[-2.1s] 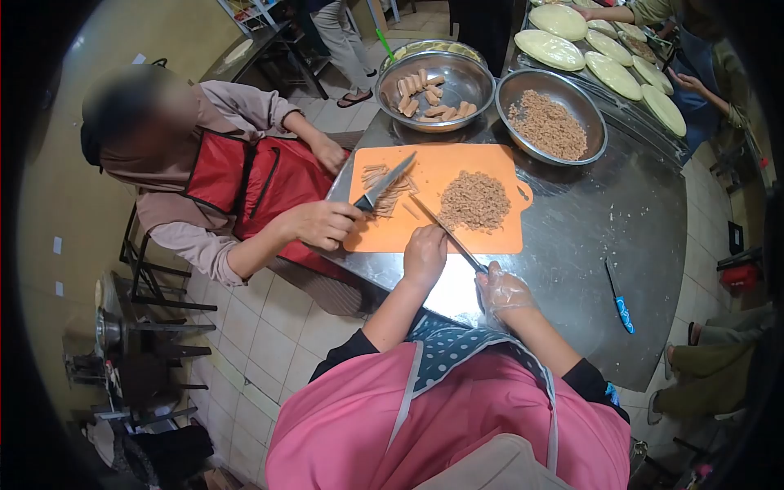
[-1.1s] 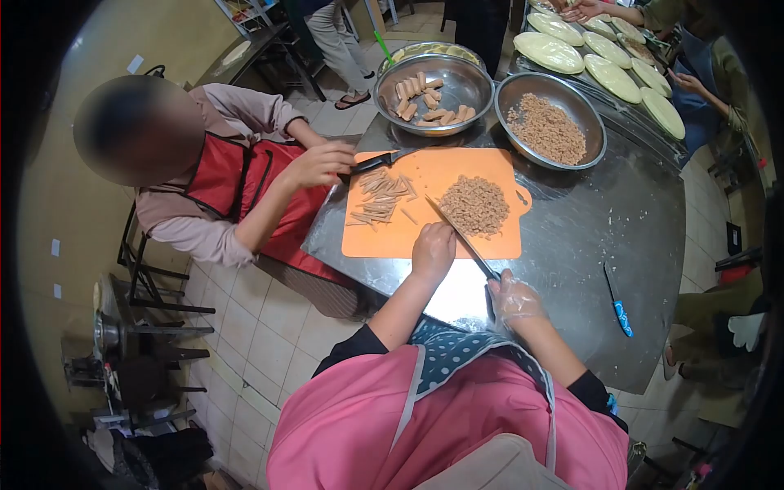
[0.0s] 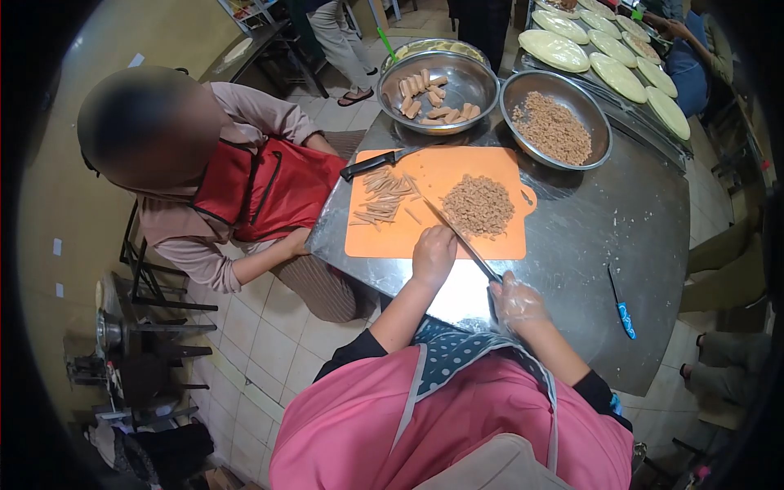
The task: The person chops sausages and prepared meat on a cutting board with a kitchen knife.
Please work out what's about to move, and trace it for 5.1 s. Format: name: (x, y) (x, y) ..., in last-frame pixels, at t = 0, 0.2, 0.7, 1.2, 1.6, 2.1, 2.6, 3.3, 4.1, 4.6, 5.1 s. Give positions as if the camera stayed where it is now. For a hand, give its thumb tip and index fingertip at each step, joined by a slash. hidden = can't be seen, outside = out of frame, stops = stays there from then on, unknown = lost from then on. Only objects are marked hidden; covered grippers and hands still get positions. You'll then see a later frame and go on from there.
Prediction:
large black-handled kitchen knife: (467, 246) (465, 243) (466, 248) (468, 258) (465, 255) (469, 258) (467, 255) (471, 262) (465, 253) (465, 254) (467, 261)

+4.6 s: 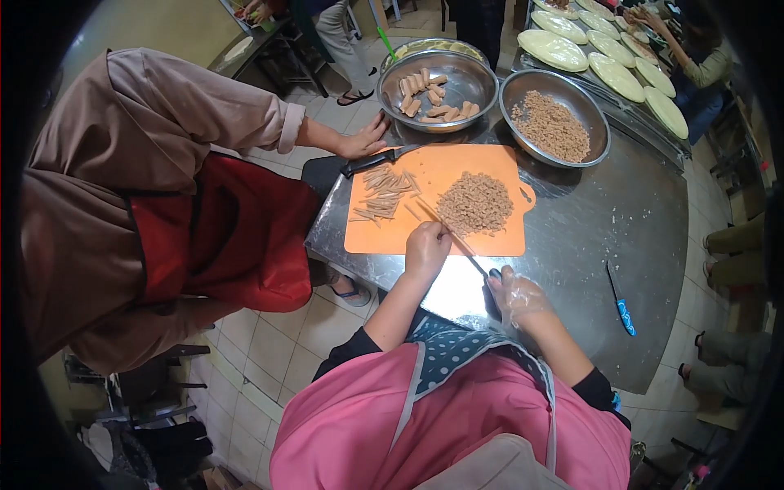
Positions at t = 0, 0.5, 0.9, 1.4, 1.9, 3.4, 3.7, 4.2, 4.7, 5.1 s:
large black-handled kitchen knife: (464, 250) (466, 257) (464, 251) (463, 253) (458, 247) (515, 248) (573, 243) (589, 238) stops
left hand: (444, 235)/(443, 234) (443, 236)/(440, 236) (442, 237)/(438, 237) (442, 235)/(438, 235) (440, 237)/(437, 239) (480, 232)/(476, 204) (472, 217)/(457, 192) (452, 205)/(445, 191) (473, 180)/(466, 172) (457, 166)/(464, 163)
right hand: (491, 280)/(503, 283) (494, 288)/(507, 290) (492, 282)/(504, 287) (487, 287)/(501, 292) (482, 279)/(495, 283) (546, 291)/(557, 273) (589, 287)/(599, 280) (531, 246)/(544, 215) (470, 180)/(469, 172) (477, 166)/(466, 161)

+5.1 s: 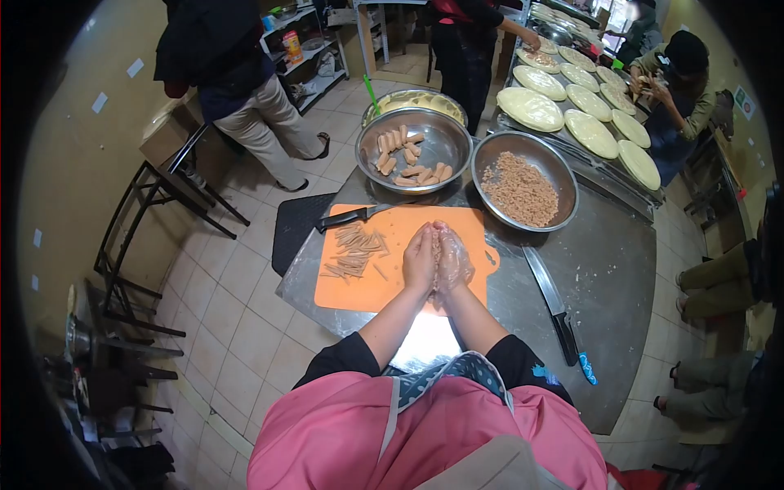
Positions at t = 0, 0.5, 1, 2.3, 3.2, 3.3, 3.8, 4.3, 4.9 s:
pile of diced sausage: (436, 254) (440, 243) (525, 185) hidden hidden hidden hidden hidden hidden
small handful of diced sausage bits: hidden hidden hidden (433, 270) (420, 289) (421, 283) (432, 254) (446, 249) (542, 167)
left hand: (425, 231)/(433, 226) (427, 218)/(436, 212) (510, 137)/(513, 138) (413, 184)/(420, 180) (376, 261)/(390, 260) (377, 261)/(391, 262) (381, 262)/(393, 264) (384, 261)/(394, 263) unknown
right hand: (444, 231)/(434, 225) (456, 220)/(443, 213) (556, 148)/(543, 156) (491, 220)/(486, 207) (416, 301)/(414, 283) (417, 289)/(418, 282) (422, 245)/(428, 252) (436, 222)/(443, 232) (546, 119)/(542, 132)

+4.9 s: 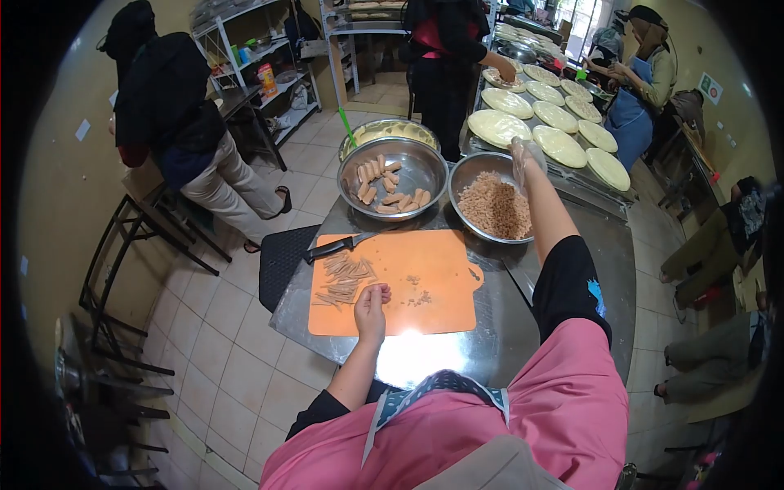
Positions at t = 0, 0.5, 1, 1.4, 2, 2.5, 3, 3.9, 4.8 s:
large black-handled kitchen knife: (535, 302) (535, 302) (535, 302) (535, 302) (535, 302) (535, 302) (533, 297) (536, 301) (475, 302)
bunch of sausage strips: (342, 290) (342, 290) (342, 290) (342, 290) (347, 290) (349, 285) (386, 290) (417, 297) (429, 282)
right hand: (515, 138)/(513, 150) (445, 238)/(439, 237) (409, 316)/(398, 295) (427, 319)/(426, 310) (482, 219)/(475, 207) (461, 287)/(458, 274) (548, 325)/(558, 302) (553, 335)/(557, 314) (489, 343)/(493, 316)

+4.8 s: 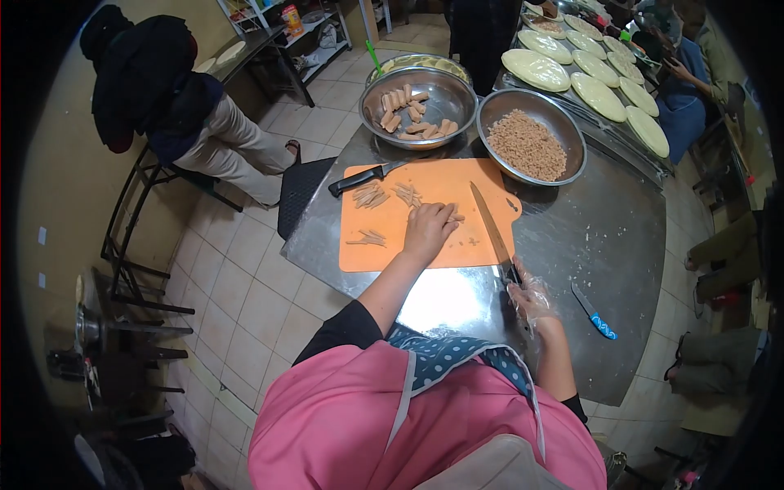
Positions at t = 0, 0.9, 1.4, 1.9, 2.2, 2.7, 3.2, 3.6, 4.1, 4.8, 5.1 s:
large black-handled kitchen knife: (497, 243) (480, 221) (483, 216) (486, 207) (494, 206) (505, 206) (499, 211) (492, 213) (484, 210) (476, 214) hidden
left hand: (456, 227)/(452, 206) (464, 223)/(463, 215) (461, 223)/(462, 219) (461, 222)/(461, 221) (459, 225)/(459, 221) (458, 223)/(456, 224) (455, 226)/(454, 225) (453, 230)/(453, 223) (451, 229)/(451, 224) (447, 233)/(447, 228) (447, 235)/(447, 231)
right hand: (507, 290)/(515, 261) (495, 284)/(497, 255) (494, 294)/(491, 263) (491, 286)/(488, 259) (483, 282)/(482, 257) (483, 279)/(479, 253) (481, 278)/(478, 253) (478, 280)/(475, 253) (477, 277)/(472, 251) (474, 283)/(471, 255) unknown

